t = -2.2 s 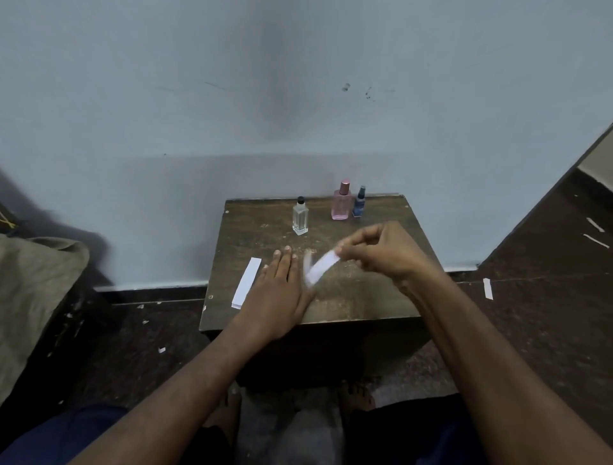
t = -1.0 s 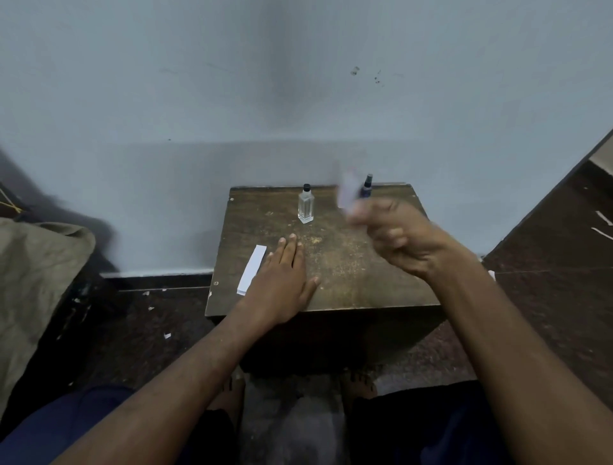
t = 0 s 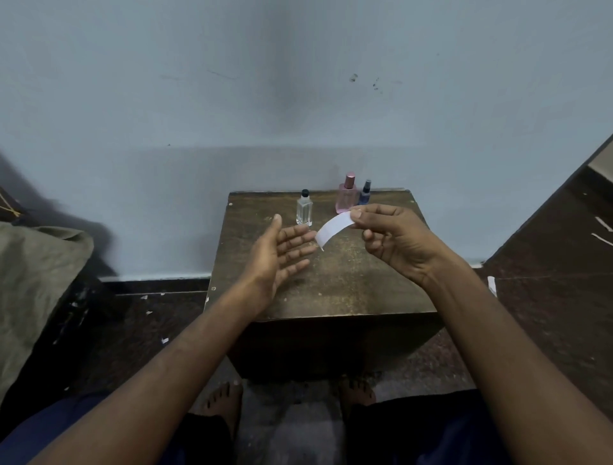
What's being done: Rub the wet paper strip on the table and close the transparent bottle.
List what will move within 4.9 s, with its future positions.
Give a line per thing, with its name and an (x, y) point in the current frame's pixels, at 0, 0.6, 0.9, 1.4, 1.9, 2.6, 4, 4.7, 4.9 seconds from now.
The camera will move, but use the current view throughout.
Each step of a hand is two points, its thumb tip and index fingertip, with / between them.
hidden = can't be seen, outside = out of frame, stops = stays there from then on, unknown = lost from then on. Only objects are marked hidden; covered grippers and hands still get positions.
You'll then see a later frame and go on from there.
white paper strip: (333, 226) (324, 233) (327, 231) (336, 233) (416, 178) (322, 206) (330, 259) (316, 268) (316, 268)
left hand: (279, 216)/(311, 231) (307, 238)/(307, 236) (300, 234)/(300, 234) (316, 280)/(301, 244) (318, 286)/(304, 248) (271, 209)/(328, 239) (312, 237)/(322, 266) (293, 254)/(286, 268) (284, 246)/(282, 245)
right hand: (354, 218)/(349, 216) (348, 223)/(349, 227) (353, 223)/(357, 229) (356, 225)/(359, 228) (393, 182)/(386, 184) (332, 234)/(334, 236) (339, 236)/(334, 231) (360, 210)/(356, 209) (372, 230)/(367, 220)

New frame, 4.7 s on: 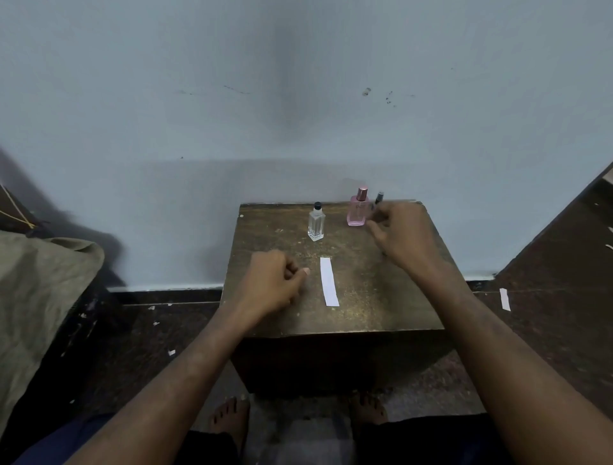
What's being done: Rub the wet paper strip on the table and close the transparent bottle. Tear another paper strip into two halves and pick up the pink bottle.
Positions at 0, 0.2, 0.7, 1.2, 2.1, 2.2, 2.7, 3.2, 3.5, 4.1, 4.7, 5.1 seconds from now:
white paper strip: (329, 282) (329, 282) (329, 282) (329, 282) (329, 282) (329, 282) (319, 273) (304, 247) (298, 251) stops
clear glass bottle: (316, 222) (316, 222) (316, 222) (317, 223) (317, 223) (320, 211) (336, 208) (325, 213) (306, 219) (301, 224) stops
metallic pink bottle cap: hidden (390, 245) (346, 204) (319, 192) (318, 204) (325, 193) (344, 189) (330, 196) (311, 201) (302, 207) stops
left hand: (306, 267)/(299, 282) (296, 260)/(295, 258) (320, 228)/(304, 196) (330, 221)/(313, 209) (325, 261)/(324, 244) (330, 266)/(328, 244) (316, 264)/(316, 241) (302, 241)/(305, 221) (289, 244)/(282, 228) (278, 245)/(278, 231) (269, 279)/(265, 263) (263, 266)/(260, 262)
right hand: (374, 223)/(370, 221) (385, 243)/(380, 233) (339, 201)/(339, 190) (316, 196)/(322, 185) (318, 221)/(321, 198) (323, 211)/(327, 187) (338, 207)/(346, 184) (328, 212)/(332, 190) (310, 218)/(311, 199) (305, 222)/(302, 204) (304, 225)/(306, 203) (271, 279)/(270, 278)

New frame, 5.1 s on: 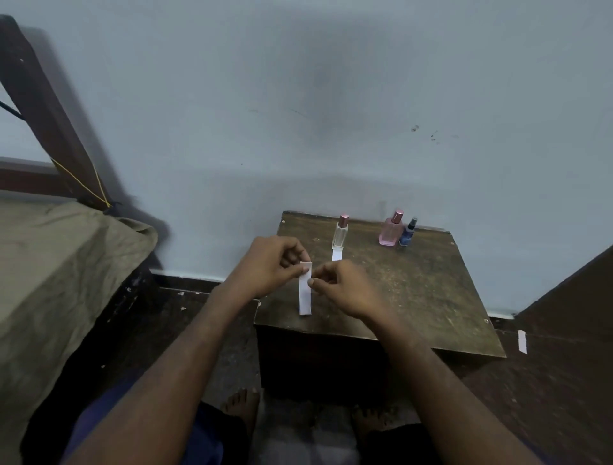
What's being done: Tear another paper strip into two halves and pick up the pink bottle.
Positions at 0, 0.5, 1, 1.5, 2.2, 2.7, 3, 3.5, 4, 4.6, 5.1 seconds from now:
stack of white paper strips: (305, 288) (305, 268) (311, 263) (310, 265) (337, 264) (330, 263) (322, 274) (306, 283) (310, 279) stops
white paper strip: hidden hidden hidden (328, 265) (342, 263) (352, 262) (358, 262) (368, 273) (370, 281) (381, 286) (384, 294)
left hand: (307, 268)/(305, 264) (309, 245)/(305, 235) (319, 242)/(308, 234) (319, 250)/(315, 237) (334, 254)/(327, 244) (334, 246)/(325, 230) (324, 255)/(325, 250) (304, 265)/(300, 264) (365, 274)/(361, 268) (381, 291)/(379, 278) (387, 297)/(382, 280)
right hand: (312, 281)/(310, 279) (311, 289)/(310, 287) (316, 283)/(320, 282) (330, 276)/(334, 279) (339, 254)/(337, 250) (344, 249)/(344, 252) (359, 245)/(359, 247) (368, 257)/(370, 253) (374, 264)/(374, 259) (381, 265)/(383, 262) (406, 248)/(410, 241)

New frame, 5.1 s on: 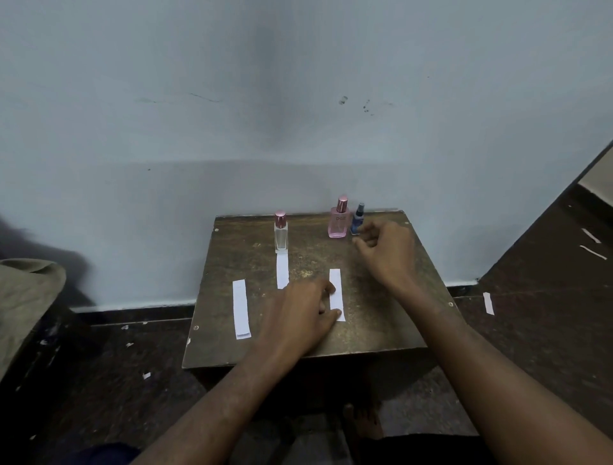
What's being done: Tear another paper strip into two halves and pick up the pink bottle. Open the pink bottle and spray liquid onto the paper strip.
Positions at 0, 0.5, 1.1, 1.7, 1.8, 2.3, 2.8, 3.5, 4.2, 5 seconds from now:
pink perfume bottle: (338, 223) (338, 223) (338, 223) (338, 225) (337, 227) (313, 268) (312, 284) (333, 286) (334, 283) (326, 277)
metallic pink bottle cap: (342, 204) (342, 204) (342, 204) (341, 206) (340, 208) (315, 240) (317, 251) (336, 251) (392, 243) (392, 265)
small blue spray bottle: (357, 220) (358, 221) (384, 223) stops
left hand: (340, 302)/(333, 282) (342, 302)/(335, 281) (341, 304)/(335, 283) (327, 295)/(321, 262) (324, 296)/(318, 265) (316, 277)/(306, 237) (332, 297)/(322, 252) (344, 315)/(329, 250) (343, 312)/(334, 251) (334, 303)/(326, 243)
right hand: (355, 239)/(359, 231) (351, 228)/(362, 208) (382, 235)/(395, 214) (333, 227)/(344, 206) (334, 228)/(344, 210) (311, 273)/(319, 248) (332, 245)/(325, 241) (334, 241)/(329, 251) (382, 239)/(396, 240) (389, 265)/(394, 254)

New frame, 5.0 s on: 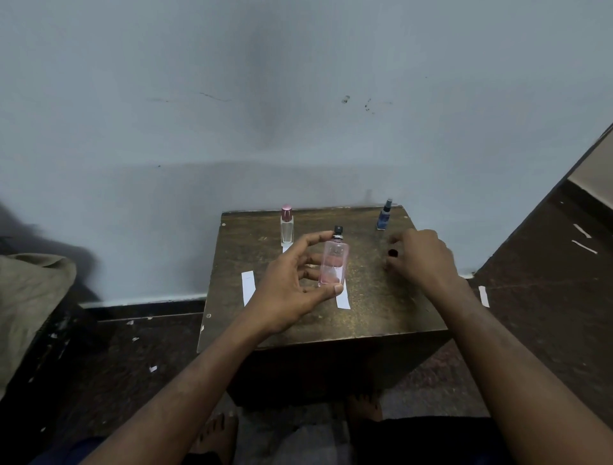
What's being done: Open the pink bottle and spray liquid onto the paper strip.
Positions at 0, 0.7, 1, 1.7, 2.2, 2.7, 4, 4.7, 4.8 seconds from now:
white paper strip: (342, 291) (342, 291) (342, 291) (342, 291) (348, 299) (262, 232) (122, 226) (124, 214) (130, 214)
pink perfume bottle: (333, 264) (344, 251) (385, 231) (401, 233) (401, 238) (333, 236) hidden hidden hidden
left hand: (341, 289)/(333, 233) (349, 271)/(332, 212) (329, 289)/(322, 266) (345, 274)/(338, 258) (341, 288)/(350, 263) (249, 240)/(245, 233) (105, 239)/(102, 236) (108, 236)/(105, 232) (113, 234)/(108, 231)
right hand: (390, 256)/(395, 245) (327, 232)/(313, 221) (400, 184)/(366, 219) (408, 186)/(386, 226) (404, 195)/(386, 225) (336, 188)/(323, 231) (210, 182)/(221, 222) (209, 170)/(210, 224) (216, 176)/(212, 219)

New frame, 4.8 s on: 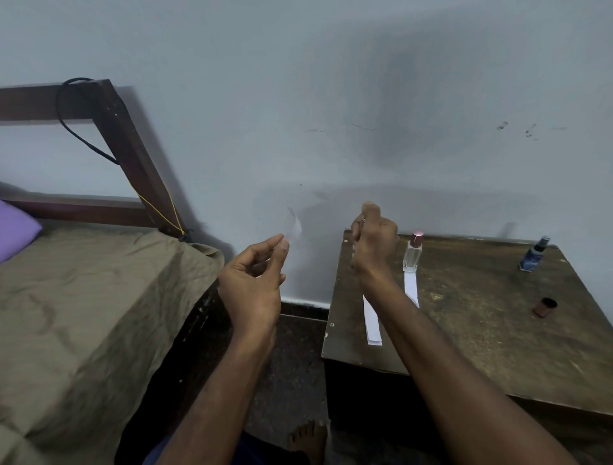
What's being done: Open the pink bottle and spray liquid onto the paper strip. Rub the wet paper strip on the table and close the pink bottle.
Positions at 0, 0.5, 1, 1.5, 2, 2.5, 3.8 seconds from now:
white paper strip: (295, 226) (290, 234) (294, 215) (332, 202) (304, 217) (319, 218) (377, 234)
pink perfume bottle: hidden (370, 226) (425, 236) (466, 252) (471, 261) stops
left hand: (283, 242)/(278, 238) (283, 238)/(277, 235) (292, 228)/(291, 231) (324, 215)/(320, 209) (313, 241)/(309, 241) (321, 225)/(318, 222) (366, 241)/(366, 240)
right hand: (367, 201)/(354, 238) (351, 207)/(356, 230) (410, 234)/(420, 230) (455, 246)/(468, 232) (470, 258)/(473, 242) (478, 244)/(504, 220) (363, 278)/(347, 240)

